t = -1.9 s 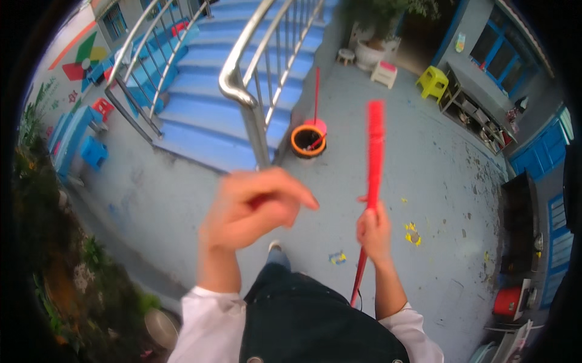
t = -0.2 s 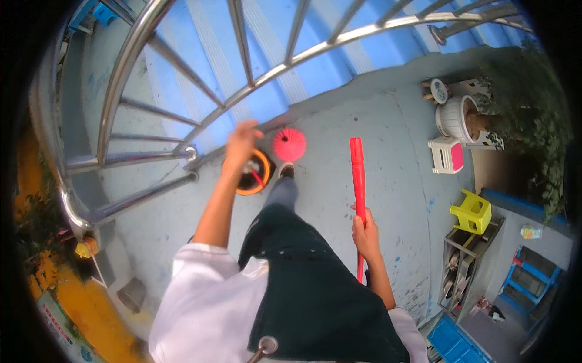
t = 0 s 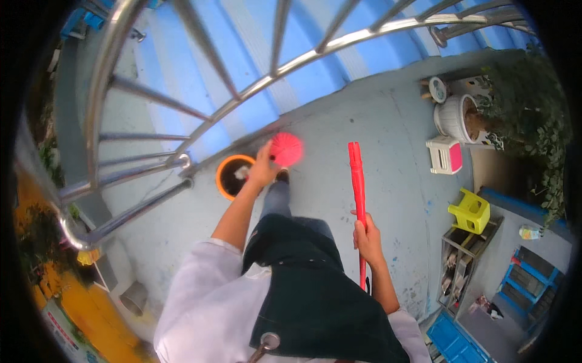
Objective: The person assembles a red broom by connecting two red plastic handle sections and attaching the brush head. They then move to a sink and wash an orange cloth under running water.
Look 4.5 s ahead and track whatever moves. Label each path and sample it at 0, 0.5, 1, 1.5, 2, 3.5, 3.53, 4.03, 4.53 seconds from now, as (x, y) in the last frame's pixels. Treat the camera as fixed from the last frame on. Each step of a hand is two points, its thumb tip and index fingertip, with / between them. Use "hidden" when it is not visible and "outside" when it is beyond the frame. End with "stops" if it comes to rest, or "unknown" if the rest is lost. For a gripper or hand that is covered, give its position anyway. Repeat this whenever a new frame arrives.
red handle pole with slotted end: (361, 218) (442, 239) (465, 276) (476, 291) (477, 276) (454, 288) (454, 288) (457, 284) (456, 279)
pink round brush on red handle: (280, 152) (349, 154) (459, 185) (470, 201) (479, 245) (454, 277) (454, 277) (461, 271) (461, 267)
left hand: (277, 151)/(275, 140) (409, 174)/(403, 162) (486, 225)/(487, 216) (485, 238)/(488, 234) (497, 269)/(492, 268) (506, 256)/(502, 261) (506, 257)/(502, 261) (510, 260)/(504, 262) (501, 267)/(507, 263)
right hand: (356, 223)/(353, 215) (435, 236)/(451, 222) (461, 268)/(463, 271) (477, 278)/(477, 284) (483, 269)/(479, 263) (458, 281)/(456, 281) (458, 281)/(457, 281) (461, 277)/(459, 279) (458, 274)/(457, 278)

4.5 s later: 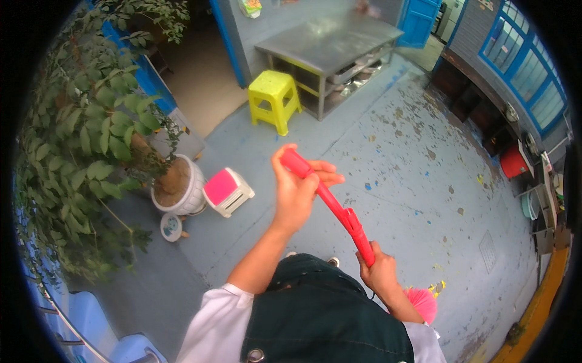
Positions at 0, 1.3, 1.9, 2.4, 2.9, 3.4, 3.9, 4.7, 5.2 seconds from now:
red handle pole with slotted end: (367, 254) (363, 258) (350, 263) (351, 265) (349, 259) (350, 254) (353, 249) (359, 236) (358, 235)
pink round brush on red handle: (347, 221) (343, 238) (324, 232) (328, 234) (324, 228) (327, 231) (332, 233) (344, 224) (345, 220)
short red connector sleeve: (296, 163) (273, 156) (256, 160) (258, 159) (257, 155) (260, 151) (267, 146) (273, 140) (277, 139)
left hand: (315, 175)/(298, 144) (288, 170)/(273, 135) (269, 173)/(254, 138) (268, 172)/(256, 137) (261, 163)/(256, 134) (253, 146)/(265, 133) (262, 142)/(273, 130) (265, 118)/(274, 125) (265, 118)/(277, 127)
right hand: (358, 256)/(366, 250) (347, 258)/(351, 240) (347, 264)/(347, 245) (348, 263)/(348, 245) (346, 260)/(346, 242) (340, 257)/(341, 245) (339, 253)/(339, 251) (347, 238)/(349, 230) (349, 238)/(350, 226)

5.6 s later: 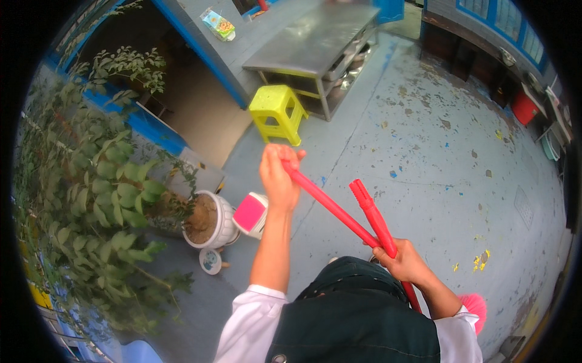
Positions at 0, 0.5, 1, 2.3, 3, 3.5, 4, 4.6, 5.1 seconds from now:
red handle pole with slotted end: (389, 247) (370, 240) (340, 203) (296, 68) (270, 27) (270, 27) (270, 27) (326, 54) (301, 39)
pink round brush on red handle: (371, 240) (353, 231) (323, 199) (241, 89) (274, 45) (282, 39) (321, 44) (330, 88) (364, 50)
short red connector sleeve: (287, 167) (269, 173) (255, 145) (192, 97) (242, 42) (248, 44) (239, 55) (267, 80) (276, 37)
left hand: (270, 147)/(283, 157) (249, 153)/(266, 147) (240, 139)/(259, 137) (182, 96)/(192, 96) (231, 43)/(243, 43) (240, 44)/(246, 43) (233, 54)/(238, 53) (262, 78)/(267, 79) (272, 32)/(275, 36)
right hand: (375, 250)/(373, 250) (362, 243)/(363, 231) (334, 213)/(337, 211) (298, 94)/(296, 95) (266, 59)/(263, 50) (272, 45)/(268, 40) (300, 46)/(296, 40) (332, 94)/(330, 84) (359, 57)/(345, 58)

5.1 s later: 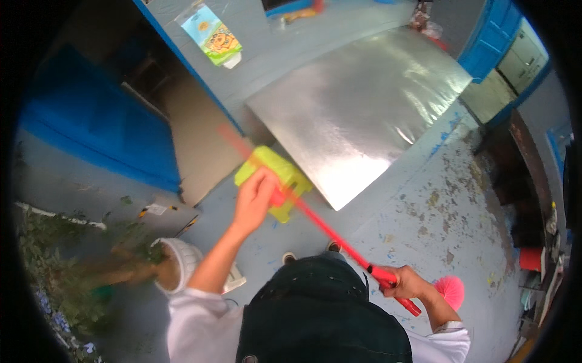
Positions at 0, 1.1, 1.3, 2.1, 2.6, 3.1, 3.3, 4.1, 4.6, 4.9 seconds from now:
red handle pole with slotted end: (323, 227) (215, 270) (215, 270) (200, 279) (207, 276) (210, 279) (212, 280) (214, 282) (211, 289) (211, 288)
pink round brush on red handle: (405, 283) (398, 272) (400, 273) (370, 267) (381, 269) (390, 262) (397, 258) (408, 254) (391, 263) (400, 259)
short red connector sleeve: (276, 197) (283, 211) (282, 215) (252, 222) (262, 213) (267, 211) (269, 209) (279, 211) (283, 218) (286, 218)
left hand: (273, 176)/(277, 187) (267, 187)/(285, 204) (267, 186)/(281, 207) (240, 199)/(249, 212) (249, 195)/(258, 206) (255, 191)/(262, 206) (258, 191)/(265, 206) (271, 193)/(274, 209) (272, 201)/(278, 214) (275, 199)/(283, 216)
right hand: (385, 294)/(373, 271) (342, 249)/(338, 222) (337, 250)/(331, 221) (306, 249)/(291, 221) (311, 245)/(297, 213) (316, 239)/(301, 210) (319, 236)/(304, 209) (337, 237)/(313, 211) (301, 238)/(328, 235) (307, 237)/(333, 232)

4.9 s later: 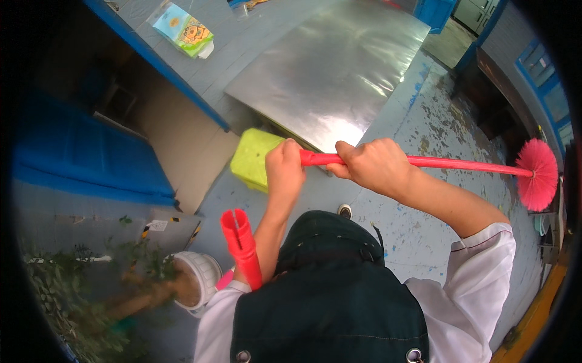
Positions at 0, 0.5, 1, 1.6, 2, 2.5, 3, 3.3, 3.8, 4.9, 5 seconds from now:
red handle pole with slotted end: (246, 258) (245, 256) (236, 252) (236, 251) (250, 248) (239, 248) (240, 245) (243, 245) (251, 245) (269, 258) (271, 257)
pink round brush on red handle: (427, 162) (421, 168) (411, 177) (407, 176) (404, 176) (341, 179) (336, 179) (334, 179) (327, 175) (422, 173) (424, 176)
short red connector sleeve: (306, 158) (306, 157) (301, 152) (294, 153) (278, 149) (279, 174) (280, 178) (282, 181) (280, 170) hidden hidden
left hand: (291, 141)/(303, 157) (289, 144)/(298, 153) (286, 134)/(291, 147) (277, 138)/(286, 149) (263, 138)/(274, 145) (283, 149)/(289, 128) (288, 156)/(297, 141) (288, 163)/(300, 140) (287, 157)/(296, 139) (396, 230)/(421, 205) (399, 230)/(422, 207)
right hand: (334, 169)/(356, 158) (330, 169)/(350, 158) (323, 166)/(338, 161) (315, 166)/(334, 166) (317, 167)/(333, 162) (293, 164)/(306, 148) (289, 175)/(301, 156) (293, 172)/(299, 151) (294, 167)/(300, 147) (335, 298)/(342, 300) (335, 303)/(342, 306)

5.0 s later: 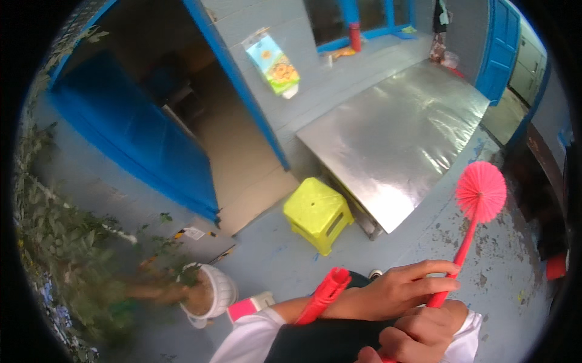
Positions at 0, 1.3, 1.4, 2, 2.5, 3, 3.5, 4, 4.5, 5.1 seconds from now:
red handle pole with slotted end: (320, 299) (330, 301) (331, 301) (315, 298) (312, 297) (309, 300) (298, 298) stops
pink round brush on red handle: (460, 259) (454, 246) (453, 247) (424, 248) (423, 266) (431, 266) (447, 258) (456, 247) (461, 237) (461, 245)
short red connector sleeve: hidden hidden hidden (357, 208) (366, 218) (361, 230) (369, 235) (371, 232) (379, 232) (380, 239)
left hand: (430, 299)/(453, 283) (448, 285)/(455, 273) (448, 284)/(455, 273) (345, 193)/(357, 190) (349, 196)/(369, 213) (354, 192)/(361, 231) (367, 204)/(365, 230) (367, 201)/(366, 230) (373, 202)/(374, 229) (377, 211)/(376, 234)
right hand: (372, 343)/(382, 343) (375, 352)/(388, 345) (377, 353)/(387, 346) (386, 236)/(391, 223) (374, 241)/(386, 237) (370, 250)/(385, 244) (379, 251)/(395, 241) (385, 244)/(403, 236) (392, 240)/(407, 236) (396, 248)/(411, 248)

